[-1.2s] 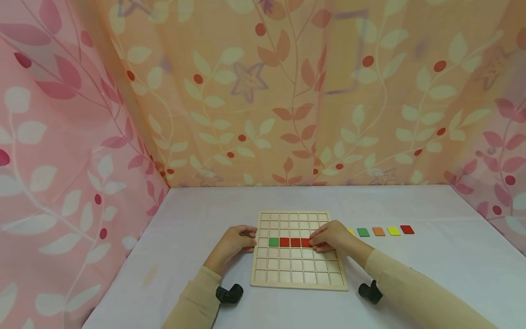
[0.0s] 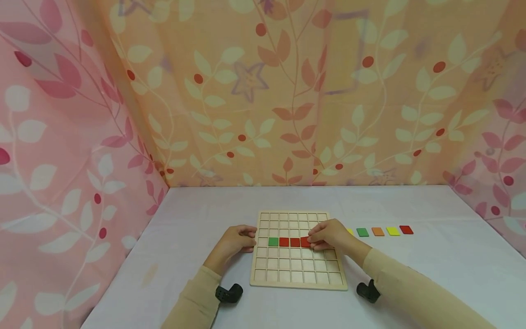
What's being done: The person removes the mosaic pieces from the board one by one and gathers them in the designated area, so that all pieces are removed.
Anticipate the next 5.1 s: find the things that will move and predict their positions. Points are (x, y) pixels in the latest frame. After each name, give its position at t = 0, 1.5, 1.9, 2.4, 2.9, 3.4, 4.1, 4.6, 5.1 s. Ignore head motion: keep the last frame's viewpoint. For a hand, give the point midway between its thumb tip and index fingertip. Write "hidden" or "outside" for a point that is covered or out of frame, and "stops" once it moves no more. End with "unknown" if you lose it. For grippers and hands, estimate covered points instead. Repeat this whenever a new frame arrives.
red square tile: (305, 242) (342, 240) (353, 243) (364, 245) (368, 247) stops
right hand: (307, 240) (344, 239) (356, 242) (366, 243) (371, 245) (373, 244) (373, 241) (351, 235) (323, 237)

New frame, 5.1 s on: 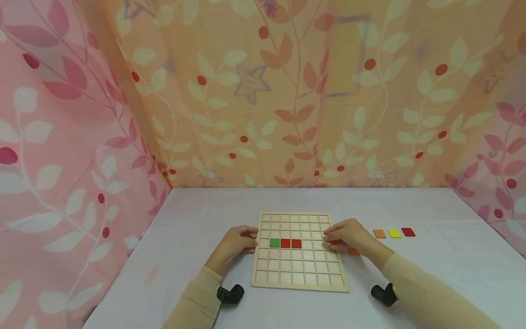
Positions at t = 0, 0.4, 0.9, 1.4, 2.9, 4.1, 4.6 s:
red square tile: (297, 244) (297, 244) (297, 244) (296, 244) (297, 242) (336, 241) (353, 243)
right hand: (324, 239) (312, 241) (301, 245) (299, 245) (298, 241) (338, 241) (356, 241)

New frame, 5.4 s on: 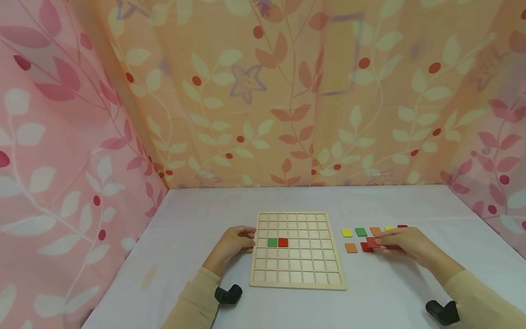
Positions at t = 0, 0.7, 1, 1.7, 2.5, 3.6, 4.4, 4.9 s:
red square tile: (373, 242) (383, 245) stops
right hand: (376, 240) (385, 241) (386, 242) (388, 239) (330, 233) (292, 242) (286, 244) (285, 244)

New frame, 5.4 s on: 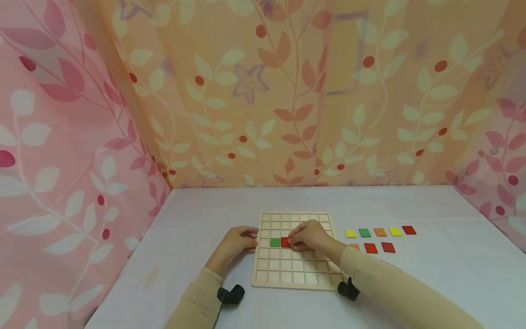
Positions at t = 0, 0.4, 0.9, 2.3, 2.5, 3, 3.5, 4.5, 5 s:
red square tile: (285, 242) (285, 242) (290, 242) (341, 238) (349, 239) (367, 239) (382, 240) (404, 245) (404, 246)
right hand: (288, 241) (287, 241) (292, 241) (344, 238) (351, 238) (371, 238) (386, 238) (406, 243) (407, 243)

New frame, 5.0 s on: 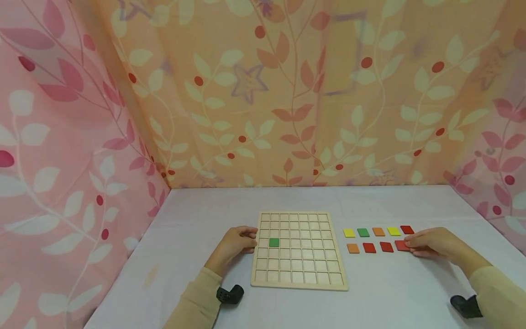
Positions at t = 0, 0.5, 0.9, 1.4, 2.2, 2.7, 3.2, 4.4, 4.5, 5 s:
right hand: (405, 243) (398, 231) (350, 233) (316, 242) (287, 245) (277, 244) (276, 244) (274, 240) (274, 240) (279, 240)

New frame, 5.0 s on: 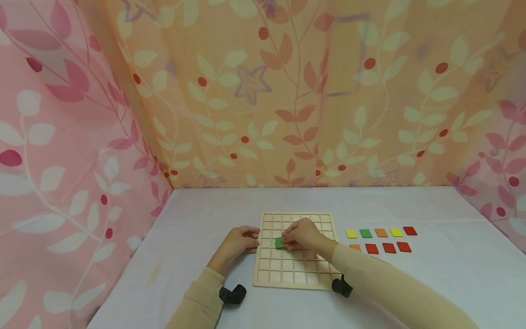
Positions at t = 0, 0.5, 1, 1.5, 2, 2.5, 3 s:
green square tile: (280, 243) (291, 242) (311, 239) (331, 236) (353, 235) (371, 235) (391, 236)
right hand: (281, 240) (293, 239) (313, 237) (332, 234) (354, 233) (374, 234) (392, 235)

